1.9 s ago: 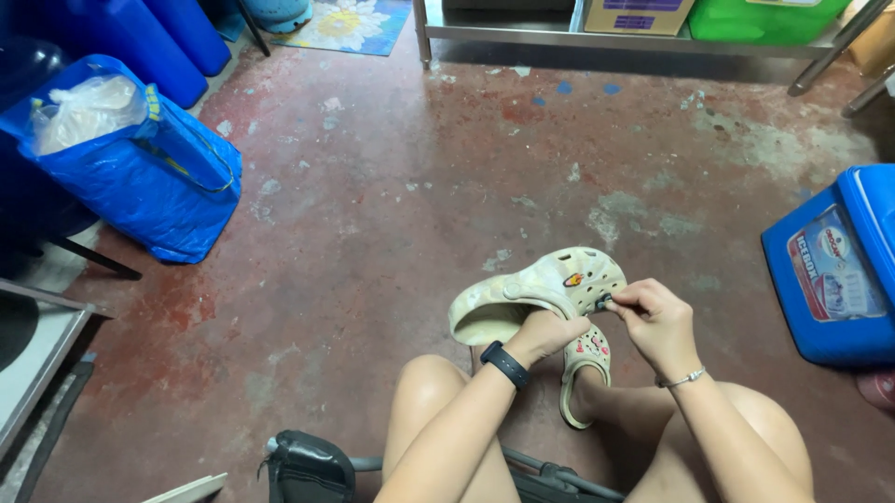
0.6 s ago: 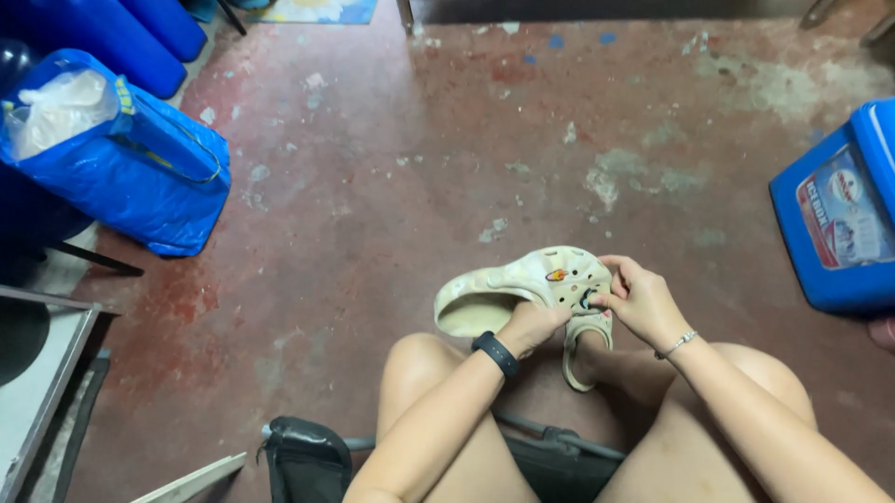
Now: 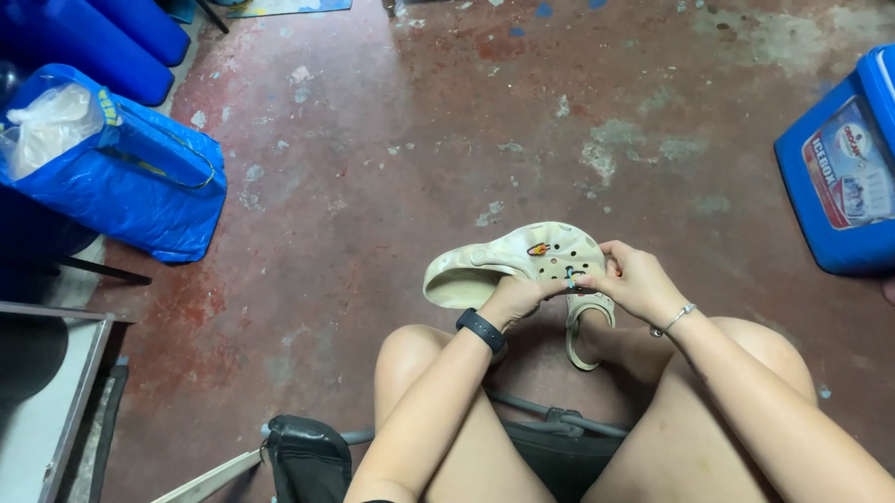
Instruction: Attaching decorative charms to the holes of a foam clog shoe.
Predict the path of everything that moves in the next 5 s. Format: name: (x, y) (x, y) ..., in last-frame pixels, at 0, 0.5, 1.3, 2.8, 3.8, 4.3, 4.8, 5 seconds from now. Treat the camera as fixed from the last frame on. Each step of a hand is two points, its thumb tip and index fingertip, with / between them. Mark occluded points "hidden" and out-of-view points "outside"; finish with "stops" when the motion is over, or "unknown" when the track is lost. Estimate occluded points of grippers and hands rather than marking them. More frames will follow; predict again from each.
cream foam clog: (515, 260) (513, 253) (506, 250) (514, 252) (507, 248) (469, 233) (495, 234) (494, 232)
black-outlined cartoon charm: (572, 278) (569, 265) (567, 265) (575, 276) (564, 256) (528, 233) (556, 244) (558, 245)
left hand: (580, 283)/(549, 266) (594, 273)/(553, 257) (587, 273)/(546, 247) (577, 280)/(556, 238) (572, 256)/(570, 232) (551, 235)/(519, 216) (555, 247)/(533, 244) (548, 244)/(539, 264)
right hand: (581, 284)/(596, 258) (582, 269)/(601, 241) (583, 273)/(587, 267) (585, 280)/(620, 292) (601, 216)/(588, 233) (579, 225)/(575, 227) (560, 249)/(565, 241) (567, 249)/(570, 242)

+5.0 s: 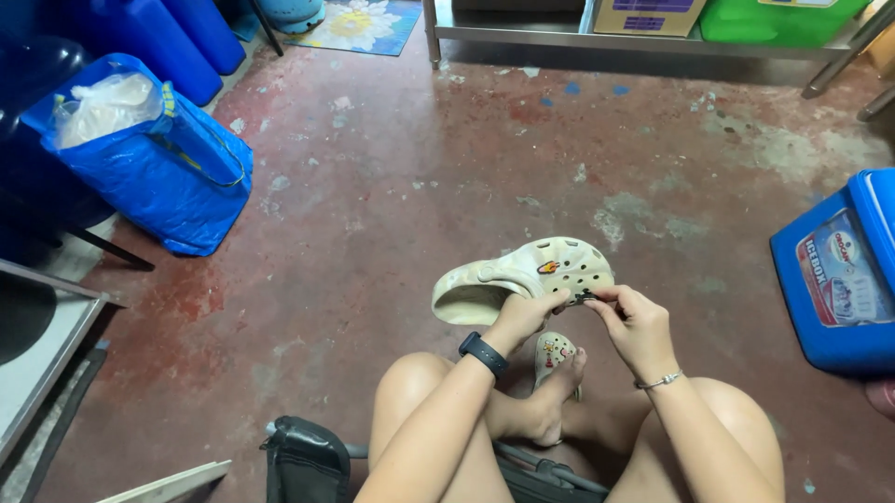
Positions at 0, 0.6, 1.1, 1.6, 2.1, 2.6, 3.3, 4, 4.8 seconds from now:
cream foam clog: (522, 274) (524, 285) (524, 300) (520, 303) (518, 322) (516, 332) (515, 310) (518, 302) (524, 295)
black-outlined cartoon charm: (582, 296) (592, 303) (586, 323) (584, 325) (581, 344) (578, 351) (573, 312) (577, 301) (587, 316)
left hand: (572, 293)/(560, 311) (578, 289)/(575, 299) (556, 339)/(565, 339) (557, 339)/(561, 341) (560, 356)/(562, 356) (561, 354)/(557, 360) (555, 323)/(551, 318) (564, 298)/(559, 299) (570, 325)/(571, 323)
right hand: (590, 301)/(594, 295) (594, 305)/(603, 304) (591, 330)/(599, 326) (588, 330)/(597, 323) (588, 345)/(606, 334) (581, 351)/(596, 320) (577, 317)/(582, 309) (581, 312)/(586, 292) (596, 316)/(609, 305)

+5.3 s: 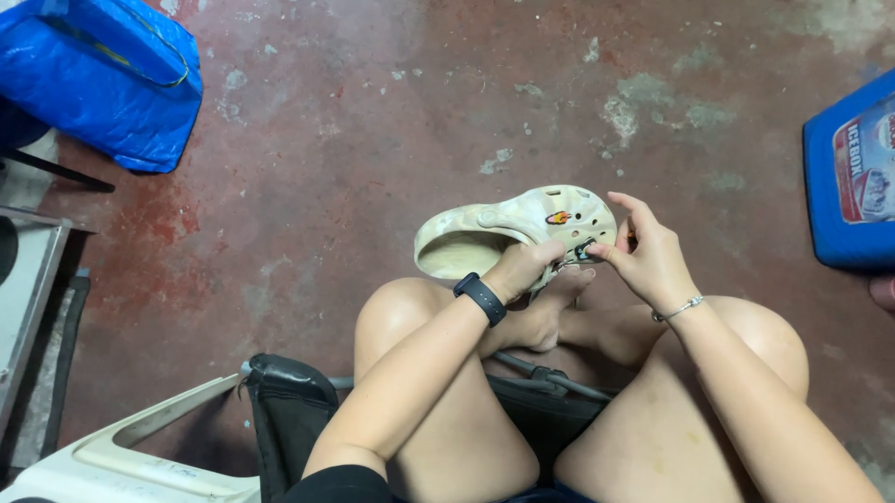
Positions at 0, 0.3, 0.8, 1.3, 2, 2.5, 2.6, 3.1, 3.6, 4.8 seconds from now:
black-outlined cartoon charm: (585, 251) (581, 255) (574, 256) (574, 244) (574, 227) (579, 235) (580, 239) (581, 237) (577, 253) (588, 246)
left hand: (557, 270)/(562, 261) (557, 271)/(560, 264) (558, 261)/(558, 264) (545, 232)/(564, 216) (559, 233)/(569, 228) (560, 234)/(564, 227) (565, 235)/(566, 229) (563, 232)/(561, 223) (560, 239)/(560, 232) (568, 237)/(570, 230)
right hand: (590, 248)/(613, 205) (584, 251)/(604, 221) (577, 254)/(600, 230) (580, 249)/(576, 228) (585, 234)/(596, 229) (614, 214)/(613, 208) (634, 212)/(620, 202) (576, 247)/(586, 227) (577, 262)/(574, 243) (651, 197)/(632, 199)

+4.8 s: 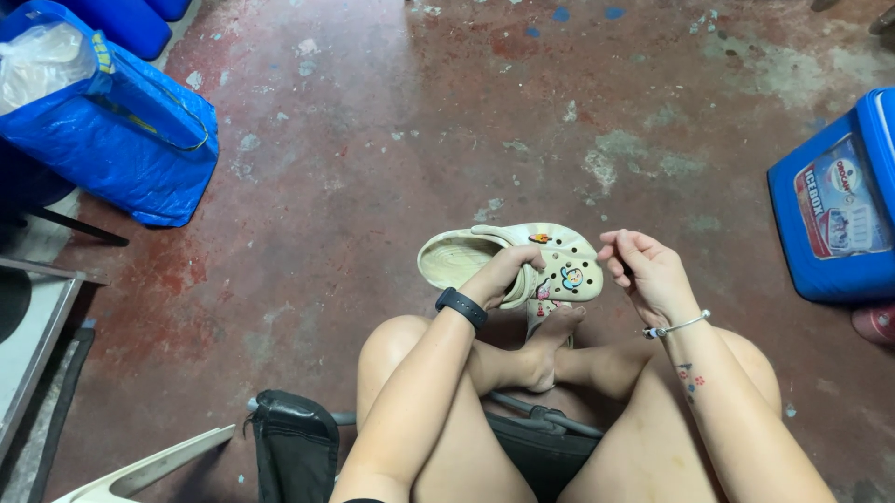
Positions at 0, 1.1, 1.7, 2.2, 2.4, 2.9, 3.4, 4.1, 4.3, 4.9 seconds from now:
cream foam clog: (510, 256) (511, 258) (513, 261) (512, 261) (513, 262) (515, 258) (513, 263) (518, 271) (519, 273) (512, 252)
black-outlined cartoon charm: (571, 278) (574, 280) (576, 283) (573, 286) (574, 290) (576, 288) (573, 300) (574, 308) (576, 309) (572, 274)
round white charm: hidden (597, 250) (592, 254) (574, 261) (569, 265) (570, 264) (566, 274) (573, 288) (574, 289) (555, 253)
left hand: (552, 271)/(554, 265) (556, 273)/(560, 267) (562, 278)/(564, 273) (563, 278)/(564, 275) (564, 278)/(564, 275) (568, 267)/(561, 256) (569, 264)/(562, 254) (579, 283)/(566, 277) (584, 292)/(569, 281) (556, 252)/(553, 245)
right hand: (623, 232)/(607, 235) (596, 258)/(591, 239) (587, 263)/(588, 243) (575, 267)/(577, 251) (569, 269)/(571, 255) (570, 268)/(572, 257) (567, 282)/(567, 275) (575, 290)/(584, 280) (573, 291)/(584, 281) (604, 254)/(601, 226)

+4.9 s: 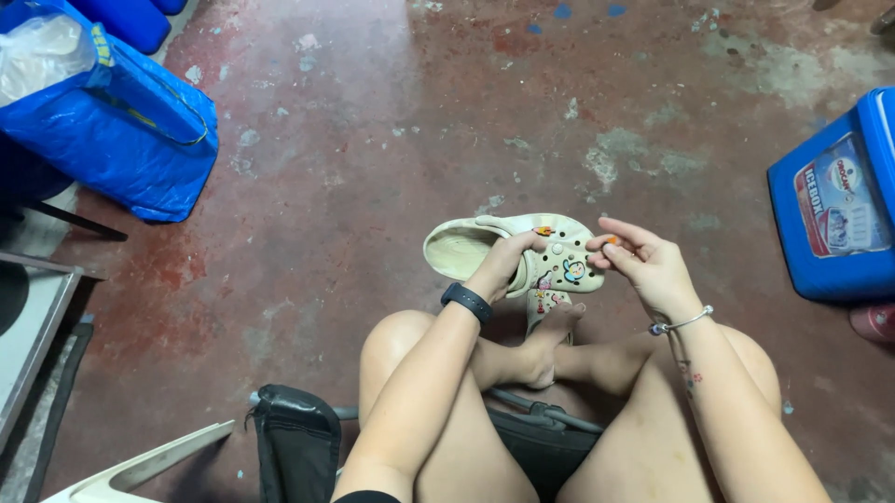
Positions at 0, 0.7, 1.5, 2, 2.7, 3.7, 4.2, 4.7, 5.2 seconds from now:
small orange character charm: (613, 240) (588, 247) (586, 252) (581, 255) (558, 263) stops
left hand: (557, 248)/(554, 240) (557, 250)/(553, 246) (560, 253)/(557, 246) (560, 252)/(559, 245) (560, 239)/(548, 241) (564, 270)/(557, 259) (563, 278)/(556, 265) (556, 268)/(548, 253) (559, 266)/(549, 253)
right hand: (606, 249)/(603, 222) (587, 256)/(592, 238) (588, 258)/(585, 243) (582, 258)/(580, 248) (561, 267)/(560, 261) (561, 259)/(570, 260) (562, 270)/(570, 269) (568, 268)/(563, 260) (567, 265)/(567, 254)

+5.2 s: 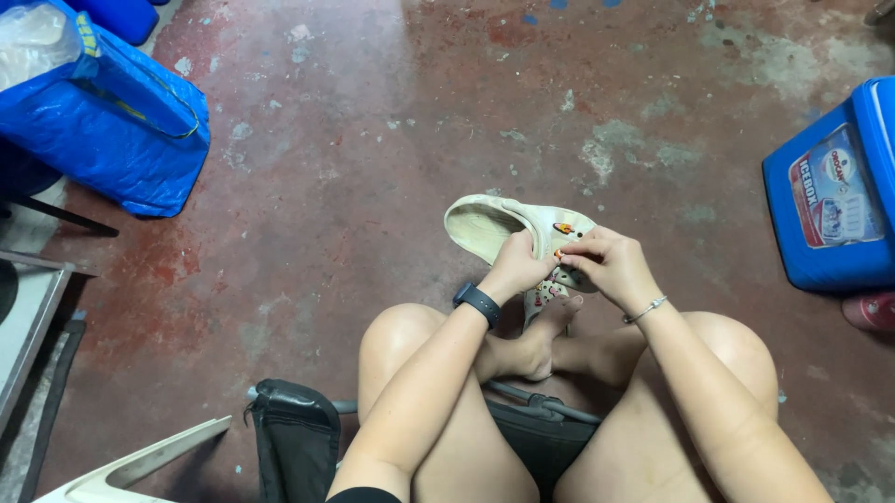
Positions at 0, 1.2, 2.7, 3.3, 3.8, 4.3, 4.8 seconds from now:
black-outlined cartoon charm: hidden hidden hidden (561, 294) (563, 282) (566, 268) (568, 264)
left hand: (556, 258)/(546, 245) (556, 261)/(541, 255) (561, 271)/(547, 262) (557, 274)/(545, 264) (554, 249)/(545, 237) (564, 251)/(554, 234) (553, 243)/(542, 234)
right hand: (564, 257)/(564, 246) (556, 267)/(560, 262) (553, 272)/(562, 268) (548, 274)/(571, 269) (563, 261)/(574, 241) (567, 255)/(584, 223) (579, 246)/(591, 232)

